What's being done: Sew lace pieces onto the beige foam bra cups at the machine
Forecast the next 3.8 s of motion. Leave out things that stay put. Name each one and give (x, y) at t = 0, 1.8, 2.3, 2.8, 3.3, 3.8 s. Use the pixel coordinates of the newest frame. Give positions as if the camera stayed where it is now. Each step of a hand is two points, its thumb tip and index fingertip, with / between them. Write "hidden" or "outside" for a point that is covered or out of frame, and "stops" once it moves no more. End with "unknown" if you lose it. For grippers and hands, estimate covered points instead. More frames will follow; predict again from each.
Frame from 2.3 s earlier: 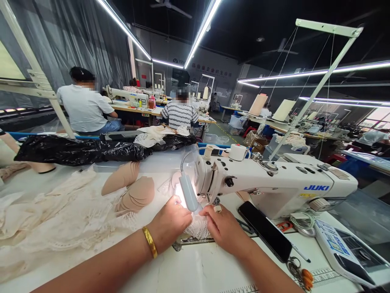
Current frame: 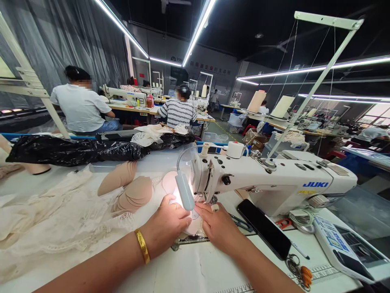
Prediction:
bra cup with cream lace: (186, 212) (180, 204) (170, 187) (167, 198) (164, 202) (165, 201)
left hand: (176, 220)/(182, 227) (179, 229)/(183, 236) (181, 212)/(184, 218) (166, 206)/(164, 212) (184, 215)/(183, 224) (188, 216)/(188, 215)
right hand: (207, 219)/(193, 207) (206, 226)/(199, 231) (207, 222)/(193, 218) (206, 220)/(196, 220) stops

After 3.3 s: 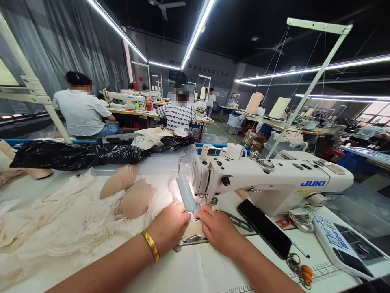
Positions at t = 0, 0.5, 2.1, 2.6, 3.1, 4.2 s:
cream lace piece: hidden hidden hidden outside hidden (155, 261)
dark metal thread snips: (239, 222) (239, 222) (239, 222) (239, 222) (230, 220) (229, 230)
left hand: (185, 217)/(185, 225) (189, 217)/(189, 216) (52, 210)/(60, 217) unknown

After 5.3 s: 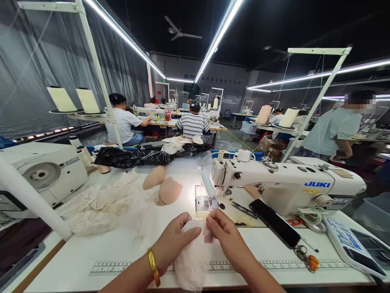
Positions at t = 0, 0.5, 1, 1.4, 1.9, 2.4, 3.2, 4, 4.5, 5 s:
cream lace piece: (194, 254) (191, 243) (193, 244) (194, 263) (194, 211) (206, 218) (211, 219) (210, 214) (207, 212) (204, 208)
beige bra cup piece: (155, 177) (158, 174) (179, 201) (197, 221) (192, 201) (209, 206) (213, 205) (212, 201) (211, 197) (207, 196)
left hand: (201, 224)/(192, 229) (160, 180)/(156, 172) (174, 189)/(169, 191) (200, 230)/(204, 214) (183, 211)/(183, 217) (196, 212)/(199, 219) (204, 212)/(206, 219) (208, 207)/(208, 214) (209, 204)/(207, 209) (206, 203)/(206, 205)
right hand: (206, 215)/(209, 227) (202, 212)/(206, 222) (209, 206)/(206, 217) (200, 227)/(203, 232) (211, 209)/(204, 214) (219, 213)/(209, 215) (221, 215)/(212, 215) (219, 214)/(214, 214) (220, 211)/(212, 209) (220, 210)/(212, 209)

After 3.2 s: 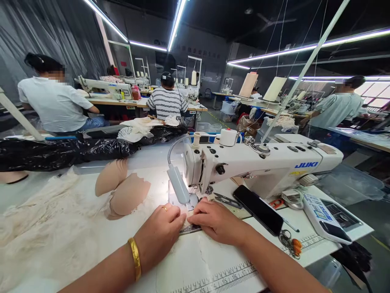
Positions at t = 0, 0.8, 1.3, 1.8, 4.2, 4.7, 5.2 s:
cream lace piece: (188, 228) (186, 222) (182, 219) (178, 212) (145, 275) (190, 238) (190, 231)
beige bra cup piece: (185, 221) (184, 216) (182, 208) (178, 205) hidden (191, 227) (187, 216)
left hand: (177, 221)/(180, 229) (181, 215)/(182, 224) (183, 210)/(182, 214) (181, 206)/(181, 207) (157, 259)/(176, 251) (173, 242)/(177, 251) (173, 232)/(183, 239)
right hand: (200, 219)/(188, 223) (198, 217)/(191, 220) (199, 213)/(189, 212) (198, 213)/(188, 213) unknown

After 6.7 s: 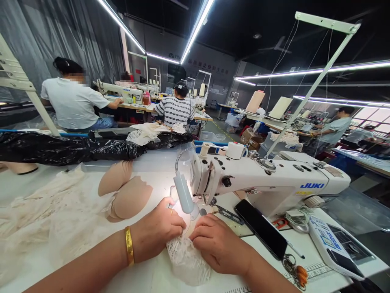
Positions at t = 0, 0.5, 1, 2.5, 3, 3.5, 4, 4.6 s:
cream lace piece: (188, 256) (190, 243) (196, 229) (188, 213) (188, 213) (177, 203) (181, 204) (178, 205)
beige bra cup piece: (188, 230) (190, 227) (192, 221) (188, 227) (192, 225) (190, 223) (192, 224) (188, 216)
left hand: (167, 231)/(173, 241) (174, 221)/(173, 233) (182, 217)/(182, 230) (175, 220)/(185, 227) (178, 217)/(184, 225) (176, 220)/(182, 226) (176, 221)/(184, 227) (178, 232)/(184, 238)
right hand: (202, 244)/(198, 253) (207, 231)/(198, 232) (208, 213)/(200, 210) (204, 220)/(191, 208) (204, 220)/(191, 210) (208, 212)/(201, 208) (208, 212)/(202, 210) (205, 229)/(195, 233)

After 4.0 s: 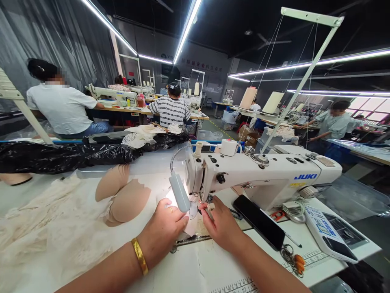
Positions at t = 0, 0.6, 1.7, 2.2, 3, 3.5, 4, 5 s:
cream lace piece: (178, 203) (176, 205) (169, 204) stops
beige bra cup piece: (190, 223) (186, 216) (173, 195) stops
cream lace piece: hidden hidden (77, 264) (84, 281) outside outside (146, 277) (164, 288)
beige bra cup piece: hidden hidden (116, 214) (116, 214) (116, 214) (116, 214) (123, 210) (148, 270)
left hand: (175, 221)/(183, 227) (177, 231)/(184, 237) (167, 292)/(168, 273) outside outside outside (124, 232)/(130, 211) (144, 258)/(139, 243)
right hand: (206, 210)/(200, 208) (204, 227)/(194, 232) (198, 225)/(191, 224) (177, 273)/(165, 263) outside outside (168, 242)/(175, 247) (189, 225)/(176, 238)

